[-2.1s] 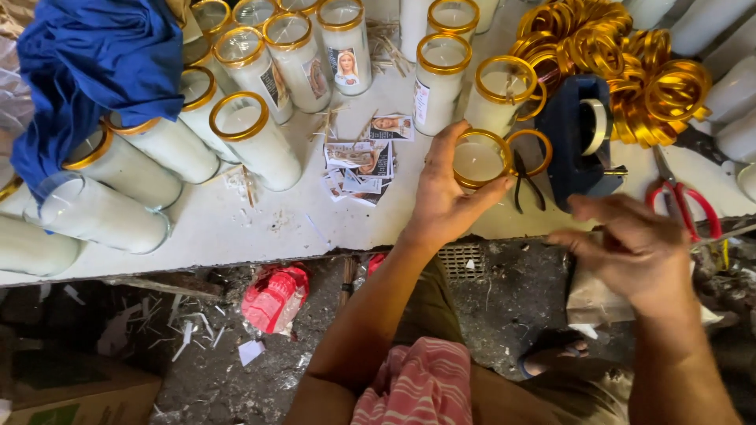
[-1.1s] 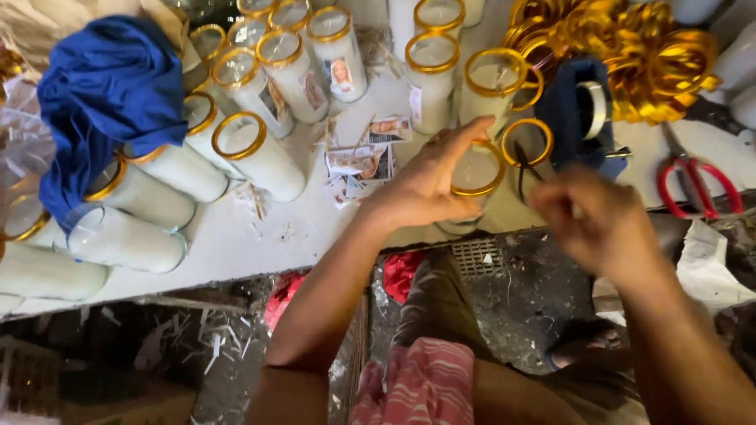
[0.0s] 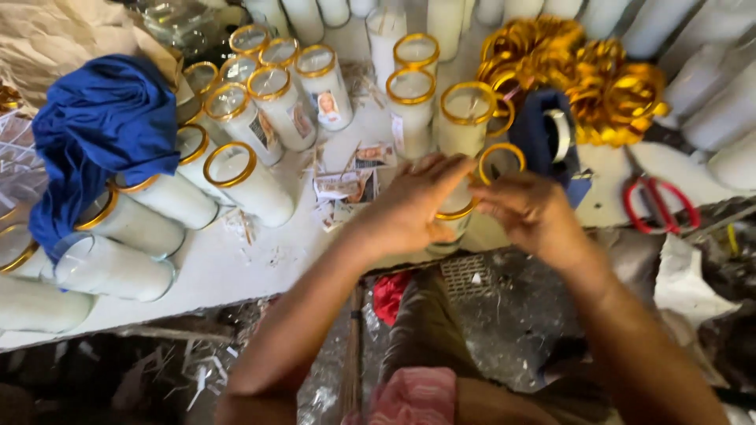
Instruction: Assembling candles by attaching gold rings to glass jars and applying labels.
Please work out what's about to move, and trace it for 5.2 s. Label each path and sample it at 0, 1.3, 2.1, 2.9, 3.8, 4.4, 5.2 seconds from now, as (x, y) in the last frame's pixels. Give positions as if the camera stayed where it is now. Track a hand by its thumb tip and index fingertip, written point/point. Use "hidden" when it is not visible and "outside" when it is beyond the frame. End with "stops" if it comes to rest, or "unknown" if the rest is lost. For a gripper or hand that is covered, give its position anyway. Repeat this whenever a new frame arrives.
red-handled scissors: (650, 192) (650, 192) (650, 192) (650, 192) (650, 192) (650, 192) (619, 225)
left hand: (454, 241)/(476, 161) (463, 233)/(437, 164) (468, 232)/(428, 166) (481, 227)/(428, 177) (490, 229)/(434, 177) (481, 250)/(435, 185) (476, 250)/(442, 195)
right hand: (474, 207)/(468, 196) (489, 180)/(481, 166) (477, 168)/(468, 164) (491, 176)/(480, 180) (510, 158)/(494, 171) (501, 195)/(507, 184) (608, 264)/(622, 206)

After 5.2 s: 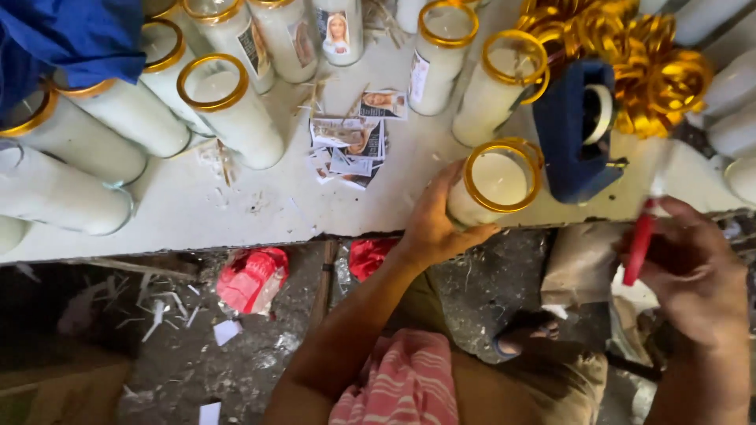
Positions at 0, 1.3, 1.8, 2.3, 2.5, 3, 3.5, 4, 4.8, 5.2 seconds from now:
white glass candle with gold rim: (493, 184) (500, 206) (498, 207) (498, 206) (496, 206) (500, 207) (500, 204) (500, 208) (424, 117) (475, 187)
red-handled scissors: (645, 224) (584, 215) (582, 213) (589, 215) (582, 214) (580, 212) (586, 210) (580, 211) (663, 228) (642, 202)
left hand: (494, 229)/(466, 162) (499, 242)/(470, 177) (499, 241)/(470, 177) (496, 242)/(471, 177) (495, 241)/(469, 176) (497, 242)/(472, 177) (497, 243)/(475, 178) (497, 244)/(476, 180) (443, 146)/(407, 113) (490, 219)/(452, 158)
right hand: (623, 263)/(655, 205) (561, 264)/(593, 168) (558, 265)/(585, 167) (575, 269)/(595, 169) (558, 274)/(588, 170) (555, 273)/(587, 167) (573, 270)/(589, 167) (563, 265)/(588, 172) (651, 235)/(674, 235) (630, 202)/(654, 207)

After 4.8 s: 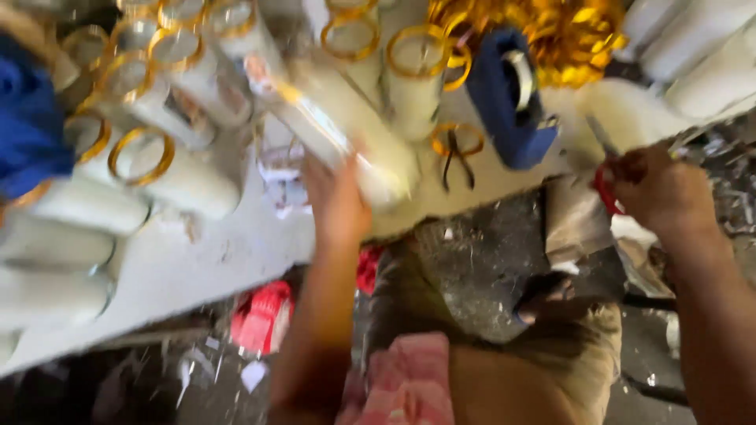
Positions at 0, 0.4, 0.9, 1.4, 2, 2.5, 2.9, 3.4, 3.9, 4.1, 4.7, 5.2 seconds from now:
white glass candle with gold rim: (348, 132) (413, 184) (362, 118) (416, 198) (410, 174) (449, 212) (451, 208) (455, 204) (464, 204) (462, 204) (414, 172) (419, 166)
red-handled scissors: (610, 171) (589, 151) (573, 152) (580, 147) (574, 158) stops
left hand: (371, 155)/(335, 133) (434, 211)/(385, 163) (360, 156)/(373, 119) (426, 229)/(378, 176) (430, 213)/(384, 160) (445, 239)/(416, 178) (447, 235)/(429, 172) (456, 233)/(434, 172) (458, 235)/(437, 172) (458, 233)/(436, 171) (434, 213)/(387, 147) (443, 188)/(383, 131)
right hand: (605, 179)/(628, 172) (582, 151)/(607, 150) (575, 160)/(590, 152) (589, 140)/(609, 118) (486, 184)/(488, 163) (504, 176)/(504, 166) (460, 169)/(465, 178) (479, 170)/(479, 175) (469, 166)/(478, 172) (470, 170)/(473, 164) (482, 145)/(475, 131) (439, 167)/(438, 137)

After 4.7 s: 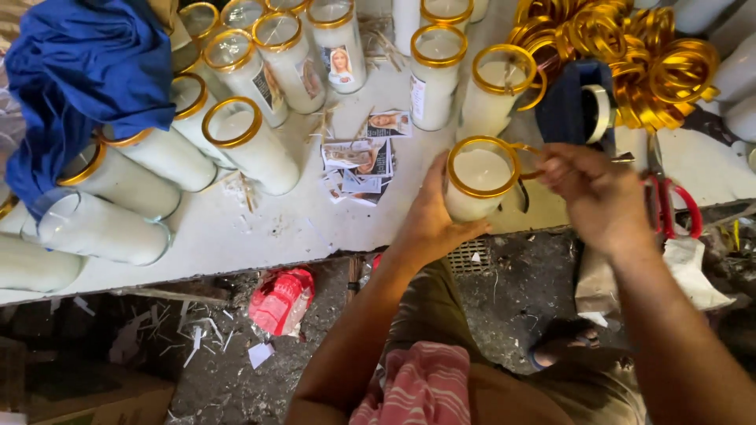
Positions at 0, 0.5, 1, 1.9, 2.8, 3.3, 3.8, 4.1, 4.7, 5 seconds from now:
white glass candle with gold rim: (478, 179) (484, 175) (483, 169) (483, 169) (483, 169) (483, 169) (478, 172) (481, 175) (490, 168) (483, 180)
left hand: (493, 223)/(456, 152) (505, 200)/(459, 135) (574, 248)/(542, 203) (615, 227)/(629, 209) (578, 225)/(584, 209) (464, 200)/(472, 193) (445, 141)/(450, 133) (443, 147)/(431, 117) (518, 187)/(467, 125) (494, 213)/(482, 128)
right hand: (552, 166)/(547, 151) (507, 178)/(511, 150) (646, 140)/(646, 131) (630, 181)/(645, 169) (626, 189)/(613, 162) (579, 236)/(590, 197) (581, 229)/(595, 192) (574, 242)/(584, 208) (576, 166)/(604, 144) (524, 171)/(518, 141)

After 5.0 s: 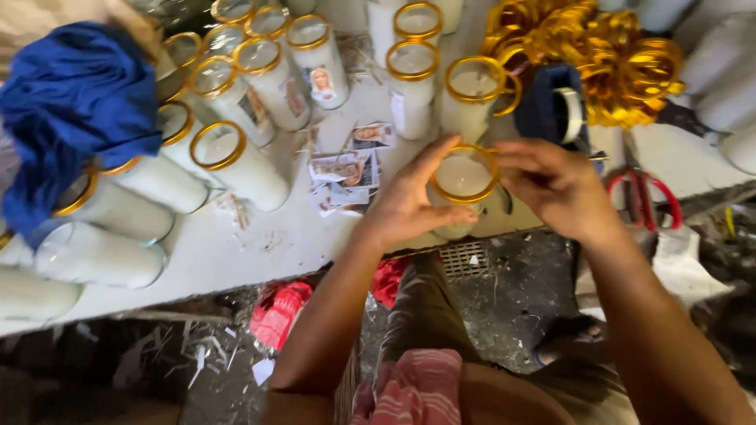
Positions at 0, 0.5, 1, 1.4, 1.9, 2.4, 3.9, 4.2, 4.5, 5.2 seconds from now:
white glass candle with gold rim: (462, 187) (469, 191) (467, 193) (469, 191) (460, 196) (462, 181) (246, 191) stops
pile of paper picture labels: (345, 179) (345, 179) (345, 179) (345, 179) (345, 179) (345, 179) (345, 179) (345, 179) (328, 169) (353, 191)
white glass candle with gold rim and wick stick: (470, 97) (470, 97) (470, 97) (470, 97) (470, 97) (470, 97) (470, 97) (470, 97) (471, 105) (449, 68)
left hand: (476, 218)/(458, 137) (480, 227)/(482, 140) (475, 217)/(487, 153) (476, 217)/(489, 164) (463, 236)/(436, 137) (475, 215)/(432, 151) (297, 227)/(239, 227) (345, 233)/(341, 220) (395, 162)/(378, 130) (416, 211)/(400, 193)
right hand: (502, 175)/(494, 147) (511, 232)/(505, 215) (481, 213)/(481, 200) (510, 194)/(513, 196) (500, 179)/(501, 155) (482, 191)/(487, 151) (568, 43)/(570, 28) (483, 124)/(533, 60) (455, 129)/(518, 71) (446, 108)/(483, 52)

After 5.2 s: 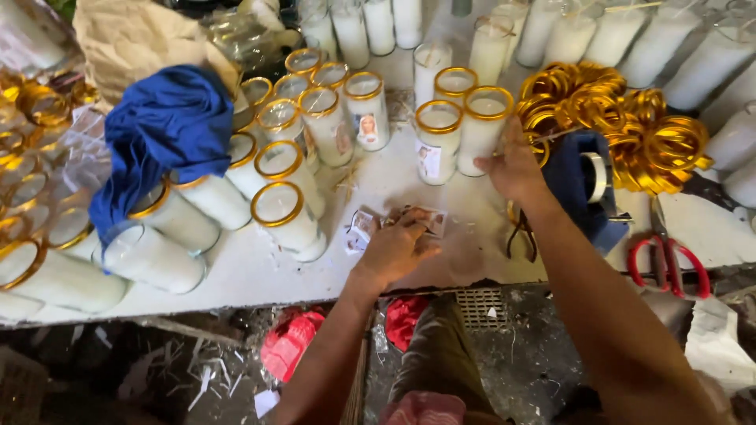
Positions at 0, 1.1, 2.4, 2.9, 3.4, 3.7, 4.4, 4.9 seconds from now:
red-handled scissors: (664, 251) (664, 251) (664, 251) (664, 251) (664, 251) (664, 251) (671, 276) (597, 254)
rimless white glass candle with wick stick: (491, 47) (491, 47) (518, 47) (509, 57) (505, 116) (463, 209) (495, 216) (512, 223)
left hand: (442, 251)/(428, 233) (637, 164)/(643, 131) (584, 51)/(582, 21) (580, 27)/(570, 28) (530, 107)/(521, 99) (494, 214)/(477, 206) (489, 252)/(453, 200) (499, 256)/(468, 206)
right hand: (476, 162)/(513, 117) (543, 220)/(552, 218) (512, 218)/(522, 206) (508, 225)/(517, 209) (532, 214)/(532, 200) (635, 236)/(629, 232) (665, 297)/(679, 267) (598, 284)/(587, 227)

